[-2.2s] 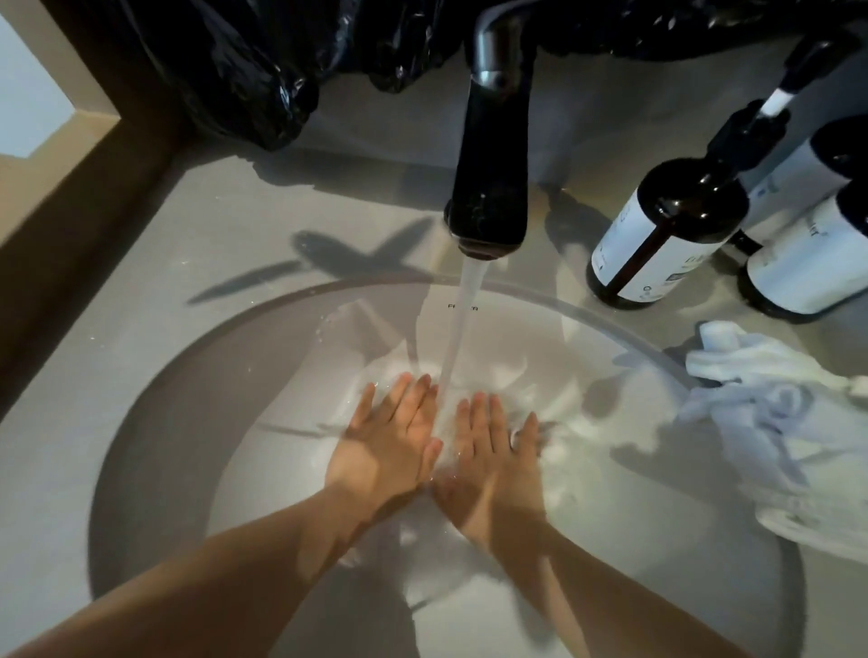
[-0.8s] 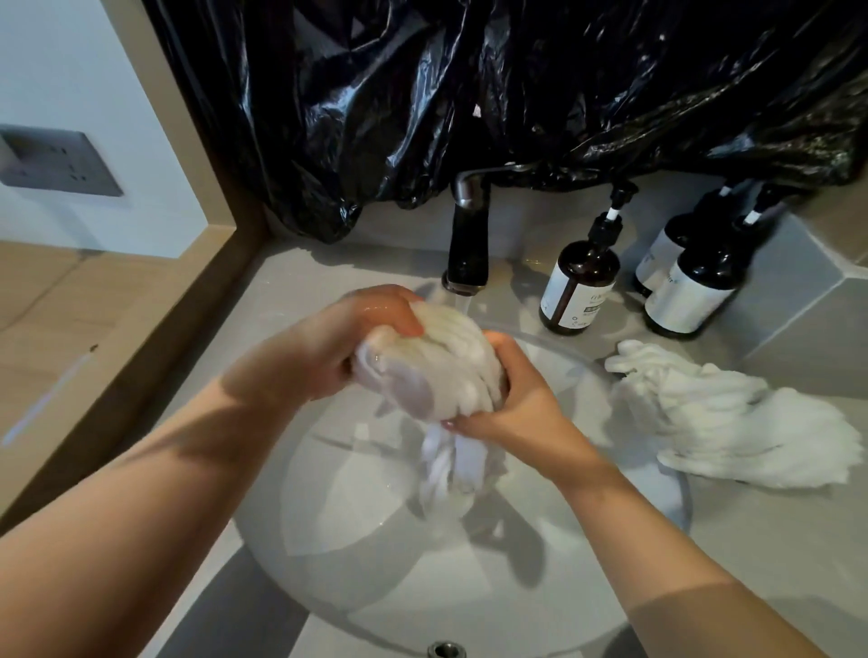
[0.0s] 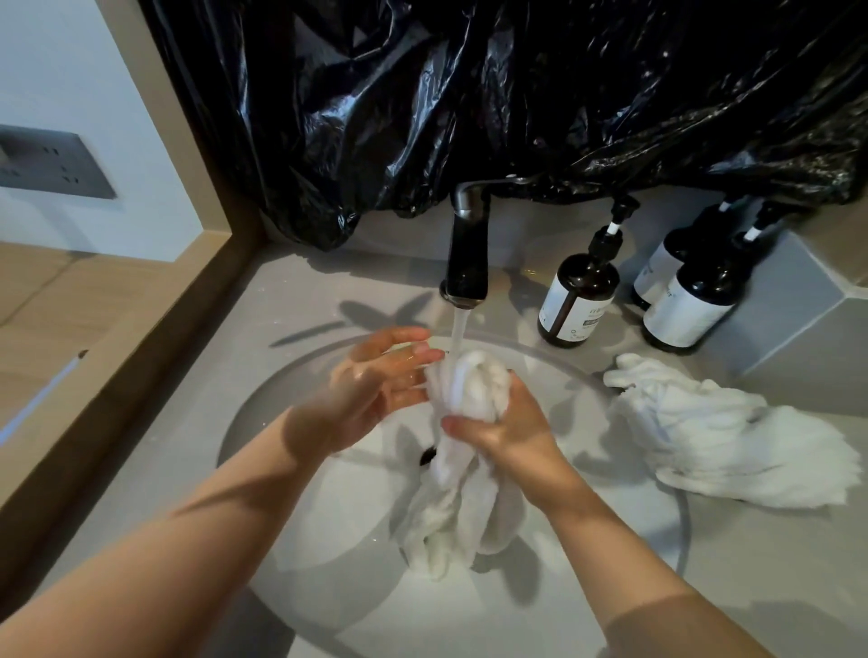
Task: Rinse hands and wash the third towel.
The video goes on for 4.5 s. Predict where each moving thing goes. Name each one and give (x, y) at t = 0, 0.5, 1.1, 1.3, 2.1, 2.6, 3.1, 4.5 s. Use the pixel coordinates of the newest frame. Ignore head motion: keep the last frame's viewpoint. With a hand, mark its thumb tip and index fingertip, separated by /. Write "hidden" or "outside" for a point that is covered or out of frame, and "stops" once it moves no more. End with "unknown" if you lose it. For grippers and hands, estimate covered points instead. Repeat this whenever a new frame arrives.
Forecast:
white towel: (461, 454) (493, 393) (449, 508) (444, 487) (470, 453) (447, 477) (447, 486) (440, 347)
left hand: (433, 360)/(435, 339) (527, 454)/(525, 385) (507, 491)/(541, 516) (508, 511)/(520, 470) (478, 486)/(486, 389) (472, 478)/(490, 475) (498, 507)/(513, 480) (509, 327)/(494, 330)
right hand: (433, 420)/(460, 378) (479, 298)/(499, 284) (531, 437)/(532, 330) (570, 409)/(545, 359) (534, 416)/(506, 442) (539, 418)/(494, 356) (548, 397)/(534, 372) (486, 406)/(515, 381)

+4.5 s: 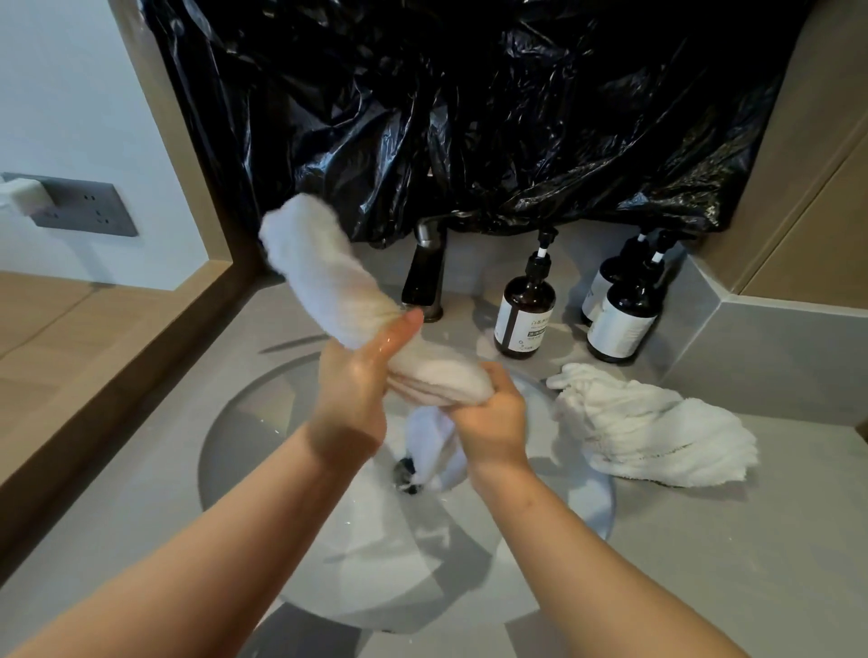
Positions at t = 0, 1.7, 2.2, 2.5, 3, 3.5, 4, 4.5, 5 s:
white towel: (387, 339) (393, 394) (406, 395) (398, 367) (391, 345) (418, 348) (463, 328) (516, 313) (509, 231)
left hand: (430, 314)/(425, 322) (418, 366)/(420, 378) (413, 356)/(437, 362) unknown
right hand: (433, 396)/(453, 372) (479, 359)/(425, 391) (481, 341)/(449, 359) (389, 390)/(441, 318) (478, 352)/(451, 348) (467, 328)/(465, 320) (503, 195)/(479, 203) (611, 84)/(537, 146) outside

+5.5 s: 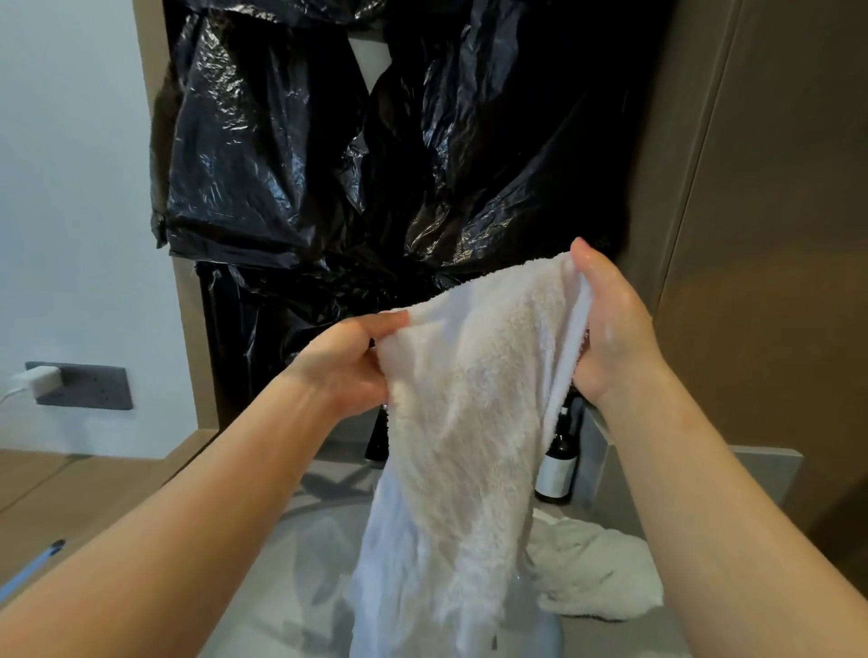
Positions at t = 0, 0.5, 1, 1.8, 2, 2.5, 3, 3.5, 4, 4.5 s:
white towel: (468, 448) (489, 447) (524, 479) (479, 470) (480, 491) (488, 529) (455, 494) (421, 493) (420, 478) (414, 529)
left hand: (420, 323)/(434, 318) (398, 368)/(415, 352) (482, 384)/(529, 428) (338, 381)/(322, 373) (350, 380)/(376, 389) (399, 404)/(390, 414) (332, 361)/(330, 357) (315, 363)/(311, 334) (299, 304)/(285, 309) (393, 315)/(393, 329)
right hand: (562, 242)/(530, 254) (617, 243)/(585, 254) (632, 267)/(595, 282) (656, 249)/(649, 266) (639, 254)/(633, 268) (597, 301)/(573, 318) (616, 312)/(618, 326) (619, 344)/(624, 363) (603, 339)/(603, 344) (506, 328)/(522, 334)

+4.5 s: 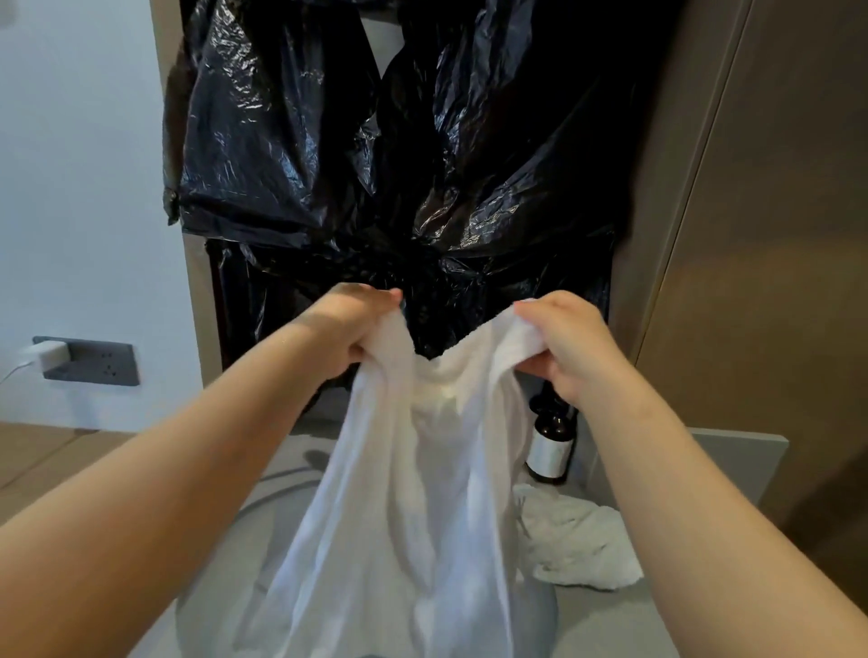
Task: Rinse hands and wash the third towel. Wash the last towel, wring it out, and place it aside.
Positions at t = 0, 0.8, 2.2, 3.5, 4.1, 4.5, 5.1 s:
white towel: (420, 495) (417, 467) (452, 495) (591, 487) outside outside outside
white towel: (576, 540) (576, 540) (576, 540) (576, 540) (576, 540) (660, 537) (478, 537)
left hand: (402, 294)/(402, 307) (433, 319)/(447, 308) (440, 364)/(464, 380) (581, 422)/(570, 400) (722, 576)/(699, 551) (625, 585)/(641, 515) (480, 571)/(475, 499)
right hand: (511, 308)/(526, 314) (463, 372)/(472, 369) (534, 350)/(488, 389) (707, 438)/(722, 420) outside (718, 609)/(731, 583) (474, 538)/(491, 503)

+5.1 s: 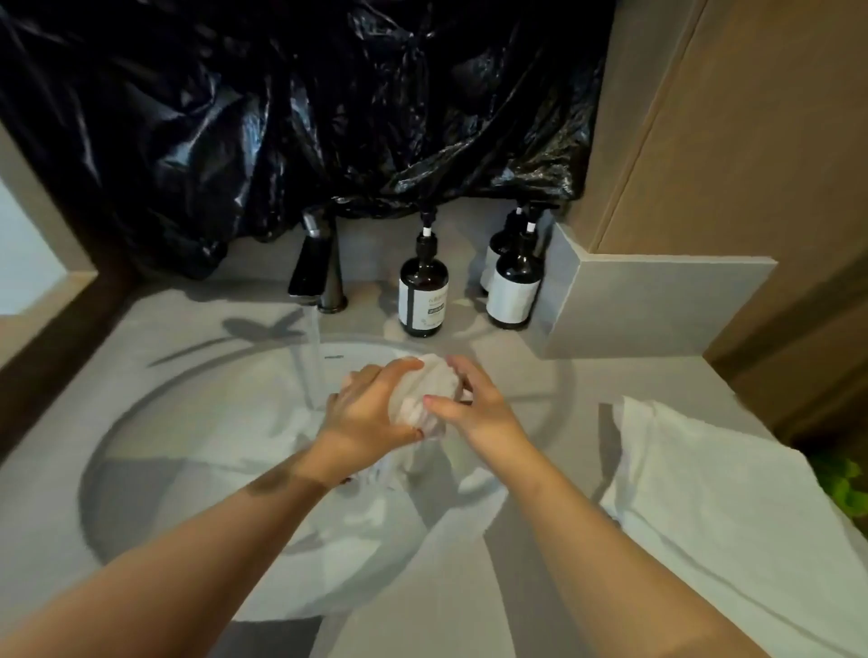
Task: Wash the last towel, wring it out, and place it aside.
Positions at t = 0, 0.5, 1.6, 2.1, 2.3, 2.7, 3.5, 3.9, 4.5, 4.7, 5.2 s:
white towel: (410, 414) (297, 414) (264, 448) (309, 455) (312, 457) (328, 446) (325, 427) (308, 441) (325, 462) stops
left hand: (427, 427)/(417, 356) (319, 408)/(289, 368) (287, 412)/(259, 399) (303, 436)/(302, 416) (309, 441)/(278, 417) (294, 408)/(305, 417) (308, 415)/(287, 379) (280, 374)/(283, 381) (294, 409)/(309, 423) (304, 406)/(312, 407) (292, 431)/(299, 432)
right hand: (416, 399)/(436, 359) (328, 380)/(339, 355) (345, 495)/(333, 461) (307, 434)/(328, 421) (337, 433)/(347, 418) (377, 400)/(375, 399) (343, 378)/(346, 366) (319, 459)/(328, 439) (345, 468)/(356, 471) (352, 448)/(363, 443) (340, 448)/(348, 471)

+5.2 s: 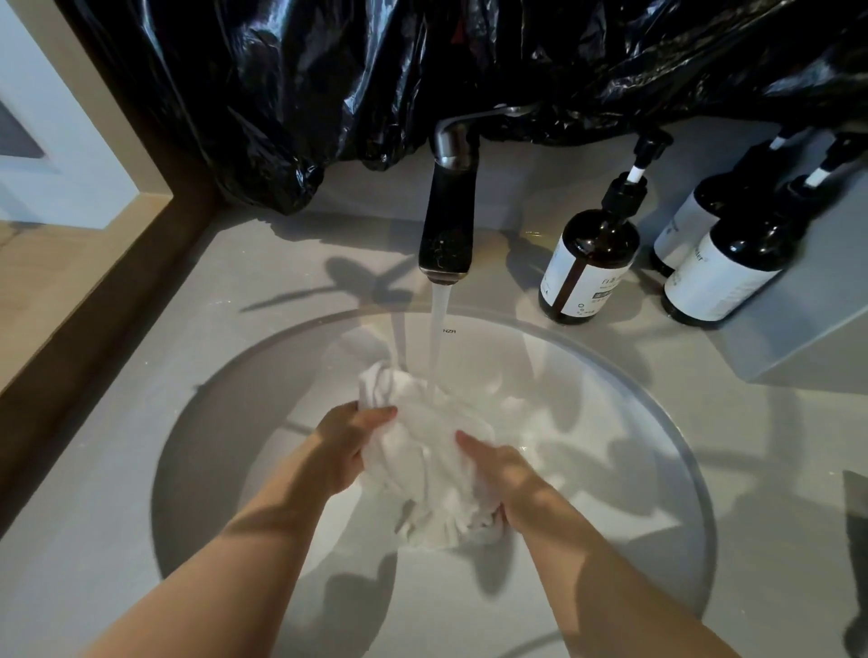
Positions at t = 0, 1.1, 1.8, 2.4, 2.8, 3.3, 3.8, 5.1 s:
white towel: (431, 459) (468, 429) (437, 493) (440, 496) (448, 477) (494, 494) (445, 496) (428, 475)
left hand: (397, 413)/(403, 412) (394, 335)/(405, 315) (331, 451)/(327, 459) (322, 464)/(341, 418) (296, 360)/(288, 350) (256, 251)/(277, 231) (351, 368)/(343, 373) (394, 417)/(394, 417)
right hand: (448, 438)/(452, 461) (556, 311)/(559, 338) (542, 499)/(531, 475) (556, 457)/(527, 410) (643, 369)/(631, 395) (864, 276)/outside (561, 357)/(545, 367) (466, 397)/(459, 402)

